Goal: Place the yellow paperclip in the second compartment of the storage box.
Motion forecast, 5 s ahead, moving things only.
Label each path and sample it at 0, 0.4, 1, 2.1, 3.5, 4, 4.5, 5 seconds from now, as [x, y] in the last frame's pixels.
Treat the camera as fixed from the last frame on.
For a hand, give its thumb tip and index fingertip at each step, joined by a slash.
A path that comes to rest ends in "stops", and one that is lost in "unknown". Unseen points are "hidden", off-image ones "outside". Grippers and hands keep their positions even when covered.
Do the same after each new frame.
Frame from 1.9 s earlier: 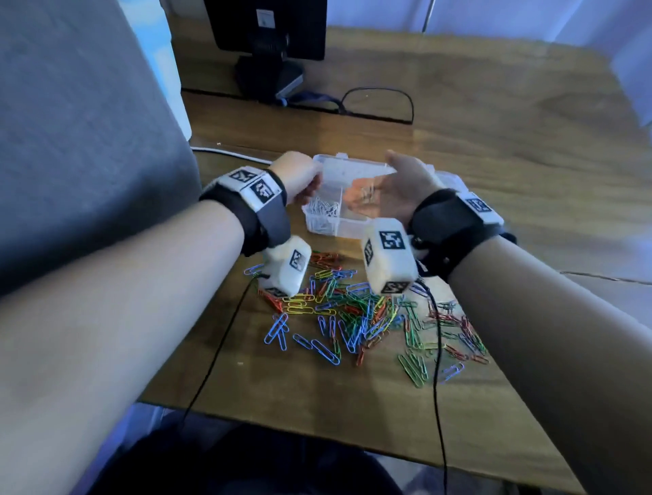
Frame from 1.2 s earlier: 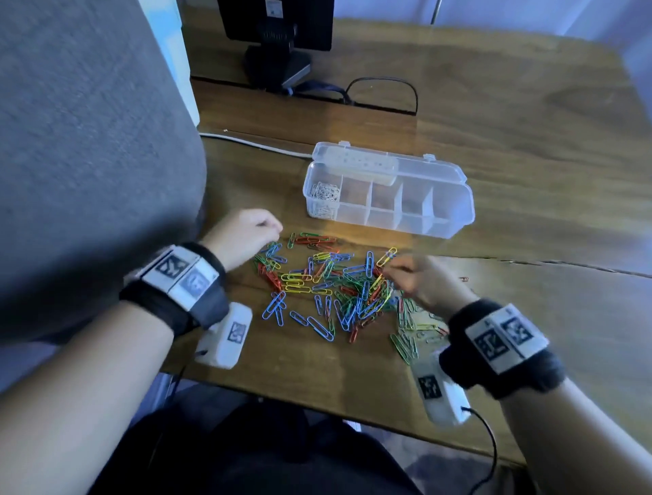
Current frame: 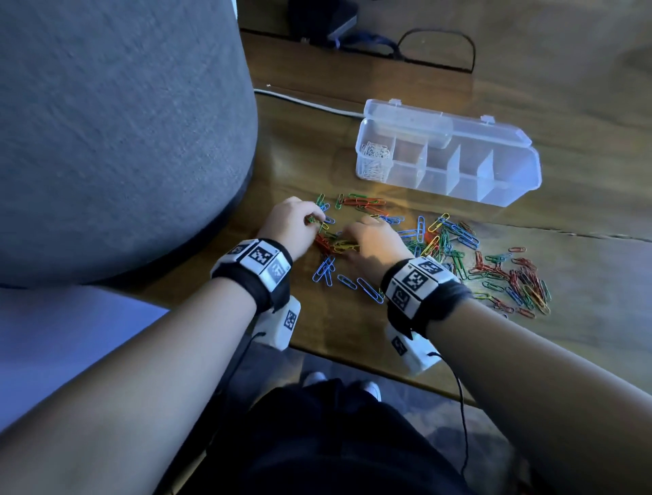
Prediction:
bunch of yellow paperclips: hidden hidden hidden [314, 228] hidden hidden [355, 226] hidden
bunch of yellow paperclips: hidden hidden [398, 202] [390, 207] [374, 232] [413, 238] [457, 245] hidden
left hand: [315, 224]/[324, 220] [320, 219]/[319, 219] [318, 217]/[320, 216] [315, 225]/[320, 222] [334, 226]/[340, 230] [334, 243]/[331, 246] [352, 224]/[370, 220] [344, 230]/[364, 226]
right hand: [351, 249]/[344, 232] [368, 239]/[366, 236] [384, 209]/[383, 212] [388, 215]/[399, 211] [362, 233]/[357, 237] [368, 233]/[369, 238] [444, 235]/[449, 231] [417, 244]/[391, 230]

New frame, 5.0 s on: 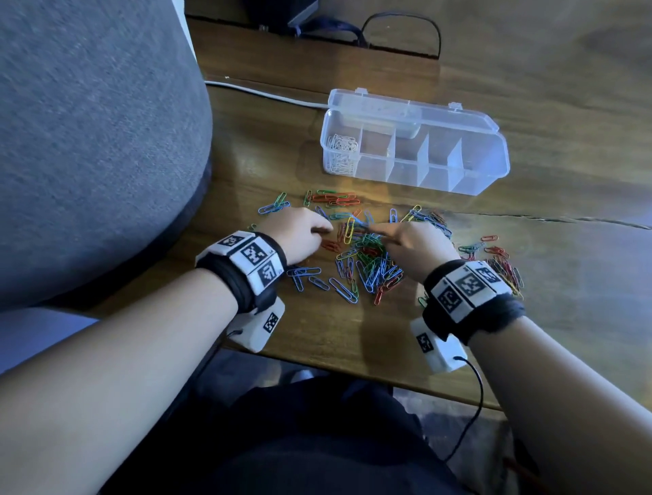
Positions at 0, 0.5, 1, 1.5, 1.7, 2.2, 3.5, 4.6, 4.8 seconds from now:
bunch of yellow paperclips: hidden hidden hidden [307, 213] [319, 218] [325, 200] [373, 158] stops
left hand: [314, 230]/[335, 223] [321, 224]/[330, 225] [327, 227]/[323, 236] [324, 226]/[326, 223] [318, 225]/[335, 218] [335, 180]/[349, 179] [398, 226]/[406, 232] [395, 231]/[393, 229] [387, 229]/[394, 222]
right hand: [389, 240]/[363, 226] [386, 237]/[363, 230] [373, 230]/[366, 236] [358, 245]/[353, 245] [354, 247]/[356, 249] [399, 188]/[401, 178] [427, 206]/[417, 202] [449, 248]/[439, 241] [410, 254]/[421, 263]

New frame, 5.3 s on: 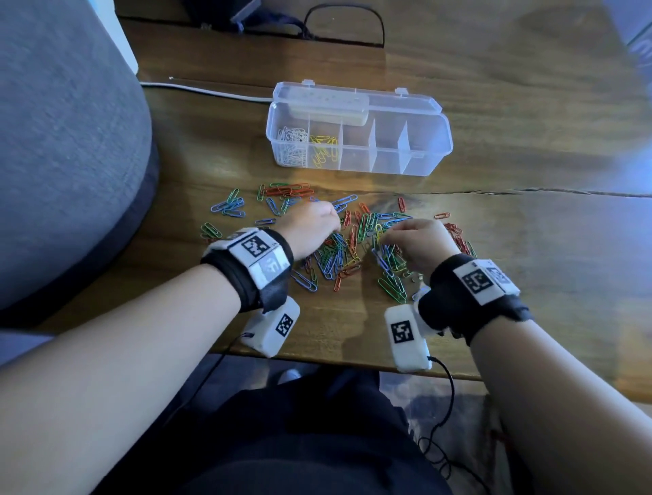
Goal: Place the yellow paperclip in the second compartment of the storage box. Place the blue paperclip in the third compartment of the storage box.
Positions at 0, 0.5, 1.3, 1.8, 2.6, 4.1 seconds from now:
bunch of yellow paperclips: [337, 213] [326, 222] [335, 235] [306, 214] [291, 180] hidden
bunch of yellow paperclips: hidden [401, 237] [360, 253] [355, 255] [382, 196] hidden
left hand: [339, 219]/[340, 232] [328, 225]/[335, 230] [330, 245]/[330, 248] [312, 225]/[313, 220] [291, 156]/[313, 171] unknown
right hand: [382, 240]/[385, 243] [397, 239]/[386, 230] [364, 263]/[364, 259] [363, 246]/[367, 248] [372, 180]/[364, 178] unknown

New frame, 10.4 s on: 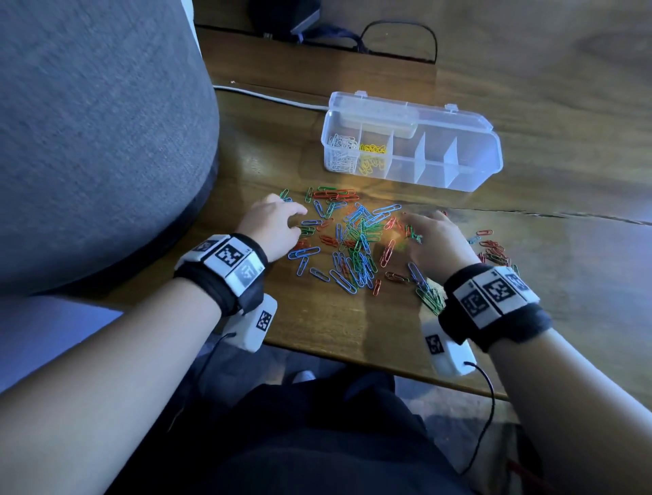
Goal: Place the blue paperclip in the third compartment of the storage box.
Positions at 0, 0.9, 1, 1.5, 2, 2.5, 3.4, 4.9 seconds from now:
bunch of blue paperclips: hidden hidden hidden hidden hidden hidden [278, 207] [304, 205]
left hand: [298, 226]/[306, 207] [296, 197]/[300, 195] [296, 197]/[298, 192] [310, 193]/[318, 191] [310, 215]/[313, 213] [304, 213]/[311, 217] [279, 197]/[284, 198] [313, 189]/[325, 197]
right hand: [410, 239]/[398, 216] [348, 198]/[342, 182] [353, 196]/[346, 188] [383, 188]/[372, 188] [336, 209]/[324, 203] [358, 194]/[353, 201] [369, 195]/[363, 196] [364, 205]/[360, 204]

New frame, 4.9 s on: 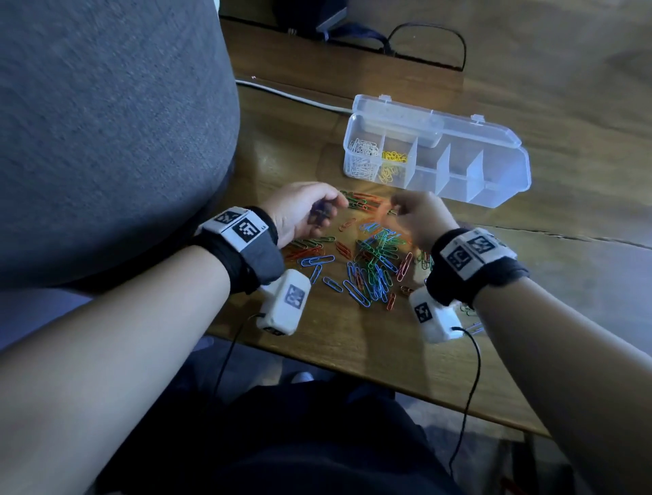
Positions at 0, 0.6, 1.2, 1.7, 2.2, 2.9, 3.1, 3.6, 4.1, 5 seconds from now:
bunch of blue paperclips: [320, 210] [334, 214] [347, 218] [365, 203] [382, 188] [427, 164] stops
bunch of blue paperclips: hidden hidden [413, 228] [441, 221] [459, 201] [427, 164] stops
blue paperclip: hidden hidden hidden [411, 219] [411, 219] [411, 219] [411, 219] [400, 227] [409, 220] [421, 215]
left hand: [332, 197]/[345, 206] [327, 253]/[324, 255] [358, 206]/[360, 203] [407, 185]/[417, 199] [378, 133]/[424, 175] [412, 137]/[417, 152] [369, 207]/[374, 208] [375, 218]/[377, 218] [364, 225]/[363, 225] [358, 227]/[357, 227]
right hand: [383, 216]/[379, 215] [386, 219]/[381, 221] [412, 212]/[411, 210] [433, 202]/[436, 203] [494, 159]/[448, 185] [481, 157]/[468, 163] [432, 215]/[428, 215] [410, 225]/[411, 223] [417, 231]/[418, 224] [411, 199]/[420, 207]

